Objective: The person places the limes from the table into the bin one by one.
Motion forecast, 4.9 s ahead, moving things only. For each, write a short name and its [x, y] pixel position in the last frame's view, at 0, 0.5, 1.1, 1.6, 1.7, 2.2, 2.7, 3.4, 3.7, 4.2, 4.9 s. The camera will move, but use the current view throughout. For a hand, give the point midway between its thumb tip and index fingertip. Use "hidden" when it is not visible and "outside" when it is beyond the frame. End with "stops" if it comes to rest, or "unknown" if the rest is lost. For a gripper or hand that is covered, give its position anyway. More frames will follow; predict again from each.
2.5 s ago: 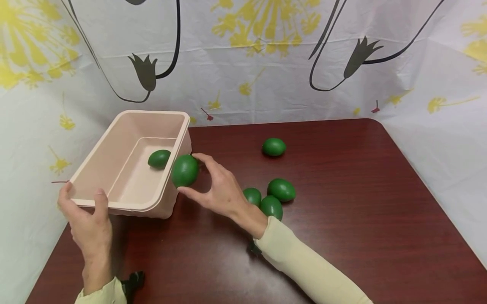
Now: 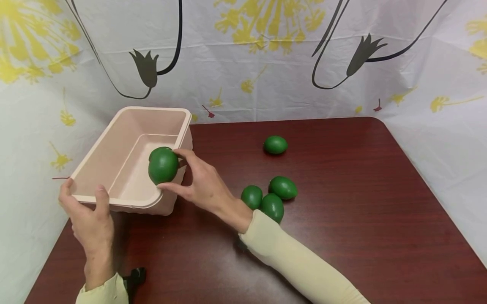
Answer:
green lime: [163, 166] [158, 163] [136, 181] stops
right hand: [170, 169] [167, 164] [169, 165] [188, 166] [193, 166] [208, 167] [225, 172] [245, 172] [251, 172] [260, 172] [272, 175]

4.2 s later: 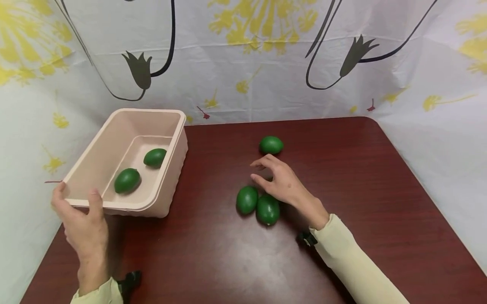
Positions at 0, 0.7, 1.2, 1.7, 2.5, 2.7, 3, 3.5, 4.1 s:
green lime: [278, 188] [278, 188] [278, 188] [278, 188] [279, 188] [279, 188] [279, 189] [280, 187] [275, 178]
right hand: [256, 173] [267, 175] [271, 178] [274, 184] [281, 186] [281, 187] [282, 188] [283, 185] [277, 176]

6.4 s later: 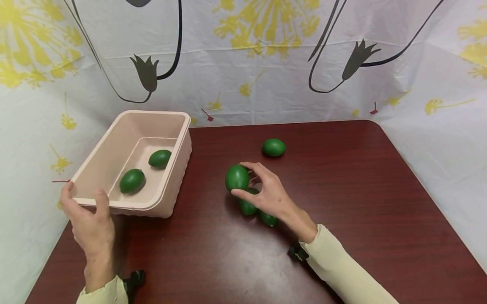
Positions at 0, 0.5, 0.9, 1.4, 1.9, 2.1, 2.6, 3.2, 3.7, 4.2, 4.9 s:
green lime: [237, 179] [229, 180] [225, 180] [219, 179] [212, 179] [209, 179] [203, 180] [197, 180] [193, 180] [188, 180] [180, 181]
right hand: [241, 179] [233, 182] [229, 182] [222, 181] [216, 181] [213, 181] [207, 182] [202, 181] [198, 180] [193, 181] [185, 181]

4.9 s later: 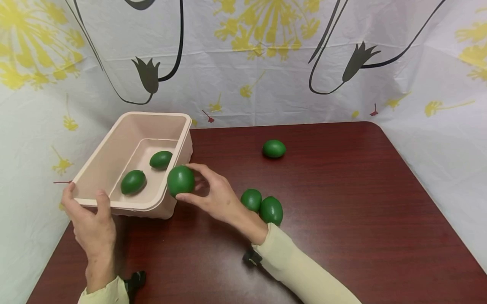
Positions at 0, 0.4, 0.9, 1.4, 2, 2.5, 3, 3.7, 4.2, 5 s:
green lime: [181, 182] [179, 180] [172, 176] [165, 174] [161, 168] [154, 170] [161, 182] stops
right hand: [186, 182] [184, 181] [178, 179] [173, 176] [168, 171] [160, 172] [161, 171] [181, 167] [197, 164] [217, 161]

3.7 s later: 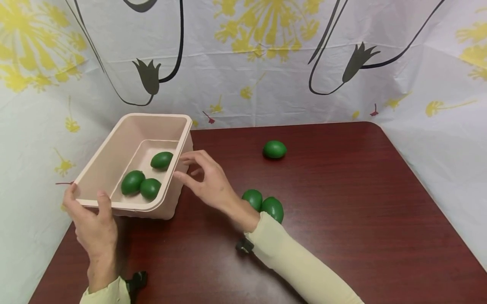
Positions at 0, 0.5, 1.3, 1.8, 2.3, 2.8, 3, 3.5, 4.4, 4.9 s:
right hand: [182, 167] [197, 164] [217, 161] [232, 159] [243, 156] [254, 154] [257, 153] [265, 154] [278, 153] [283, 153]

